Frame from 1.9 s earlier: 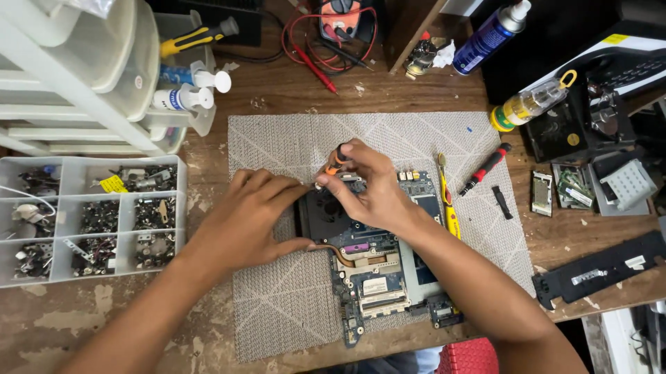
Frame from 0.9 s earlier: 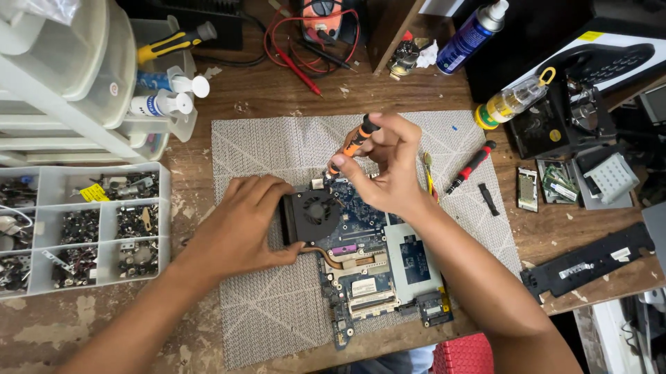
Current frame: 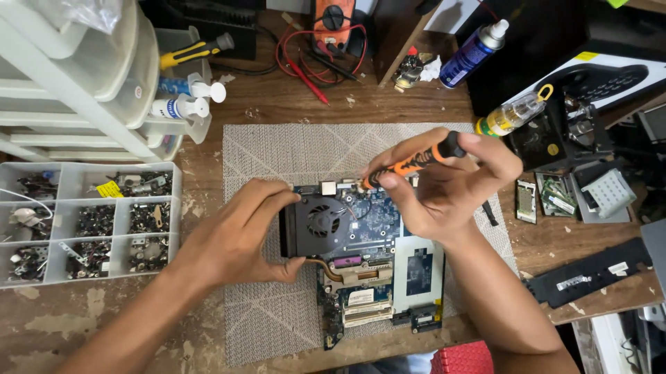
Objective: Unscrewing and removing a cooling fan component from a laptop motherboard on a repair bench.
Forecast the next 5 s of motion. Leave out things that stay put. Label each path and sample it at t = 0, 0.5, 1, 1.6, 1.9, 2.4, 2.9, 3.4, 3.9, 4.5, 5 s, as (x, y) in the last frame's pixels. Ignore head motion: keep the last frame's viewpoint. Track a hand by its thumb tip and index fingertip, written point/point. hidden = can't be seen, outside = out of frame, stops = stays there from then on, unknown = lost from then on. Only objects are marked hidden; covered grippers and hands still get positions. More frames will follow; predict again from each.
orange and black precision screwdriver: (408, 166) (374, 170) (336, 167) (328, 167) (330, 164) (313, 168) (310, 174) (305, 168) (310, 169) (321, 168) (331, 172)
left hand: (305, 265)/(295, 197) (292, 249)/(289, 192) (268, 231)/(263, 193) (249, 217)/(251, 215) (247, 212)/(248, 214) (246, 225)/(252, 206) (297, 249)/(289, 193) (300, 248)/(286, 191) (297, 247)/(286, 194) (295, 251)/(289, 195) (296, 254)/(293, 194)
right hand: (387, 167)/(437, 141) (352, 186)/(411, 151) (332, 183)/(360, 147) (328, 178)/(357, 143) (329, 175)/(358, 139) (310, 181)/(325, 148) (299, 192)/(318, 166) (305, 186)/(310, 149) (304, 186)/(314, 152) (312, 187)/(343, 149) (319, 192)/(362, 152)

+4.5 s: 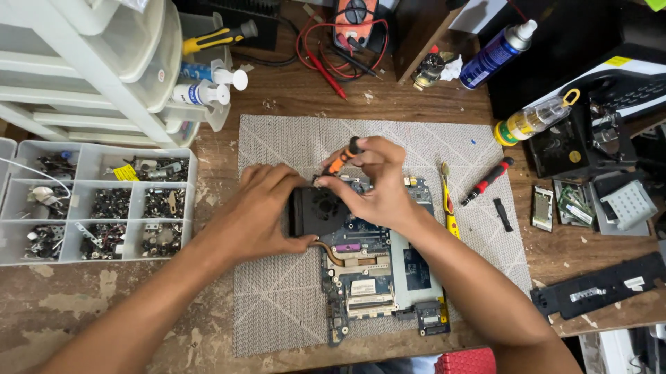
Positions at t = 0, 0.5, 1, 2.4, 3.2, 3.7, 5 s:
orange and black precision screwdriver: (338, 163) (351, 167) (343, 180) (316, 174) stops
right hand: (327, 181)/(362, 144) (336, 186)/(384, 147) (331, 196)/(377, 169) (313, 192)/(319, 162) (320, 191)/(321, 159) (320, 186)/(331, 147) (318, 195)/(327, 152)

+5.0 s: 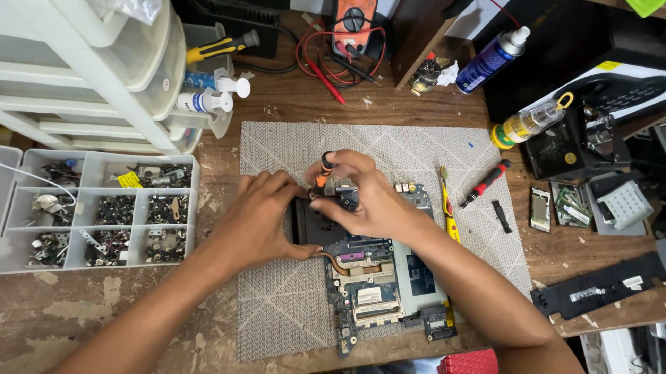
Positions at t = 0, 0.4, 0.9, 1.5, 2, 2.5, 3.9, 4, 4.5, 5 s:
right hand: (321, 199)/(330, 158) (317, 197)/(329, 158) (325, 196)/(334, 160) (323, 191)/(343, 156) (328, 190)/(330, 157) (316, 200)/(326, 157) (326, 197)/(325, 169) (316, 203)/(316, 167) (327, 197)/(329, 165) (330, 191)/(344, 144)

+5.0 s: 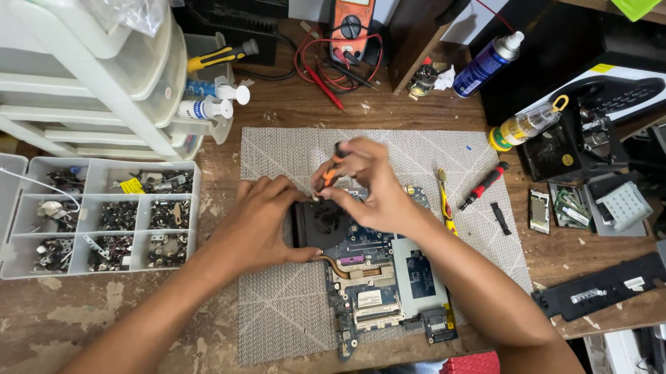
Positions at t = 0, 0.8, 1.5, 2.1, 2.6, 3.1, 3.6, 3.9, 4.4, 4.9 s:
orange and black precision screwdriver: (330, 172) (345, 151) (343, 150) (340, 155) (359, 141) (349, 153) (332, 182) (331, 184) (324, 196) (325, 200)
laptop motherboard with cooling fan: (375, 264) (373, 265) (373, 265) (373, 265) (374, 264) (368, 242) (366, 237) stops
left hand: (317, 258)/(303, 202) (302, 210)/(304, 197) (242, 206)/(248, 206) (268, 208)/(273, 195) (315, 272)/(314, 206) (302, 245)/(302, 184) (299, 237)/(303, 183) (300, 229)/(304, 186) (300, 230)/(304, 189) (293, 233)/(305, 169)
right hand: (328, 194)/(342, 148) (338, 167)/(373, 112) (335, 164)/(372, 116) (333, 168)/(367, 119) (348, 157)/(393, 103) (334, 177)/(375, 118) (323, 206)/(345, 162) (324, 203)/(340, 164) (315, 216)/(326, 186) (315, 222)/(331, 193)

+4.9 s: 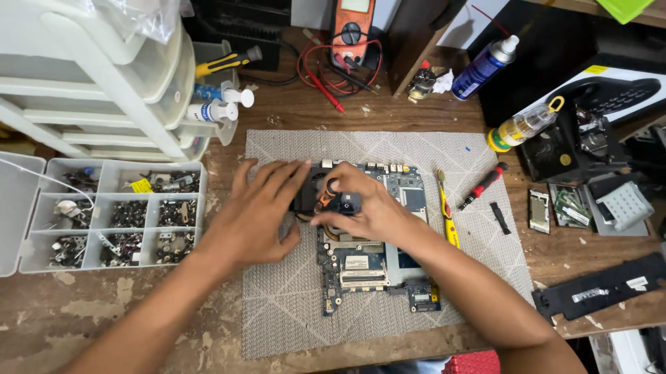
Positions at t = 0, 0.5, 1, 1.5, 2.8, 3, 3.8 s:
left hand: (296, 229)/(308, 167) (308, 205)/(314, 170) (320, 202)/(341, 188) (351, 213)/(340, 186) (332, 202)/(327, 186) (331, 203)/(333, 192) (339, 205)/(329, 194)
right hand: (317, 217)/(332, 188) (322, 204)/(331, 175) (328, 210)/(328, 151) (325, 204)/(318, 193) (323, 209)/(309, 193) (327, 219)/(313, 192) (321, 222)/(319, 201)

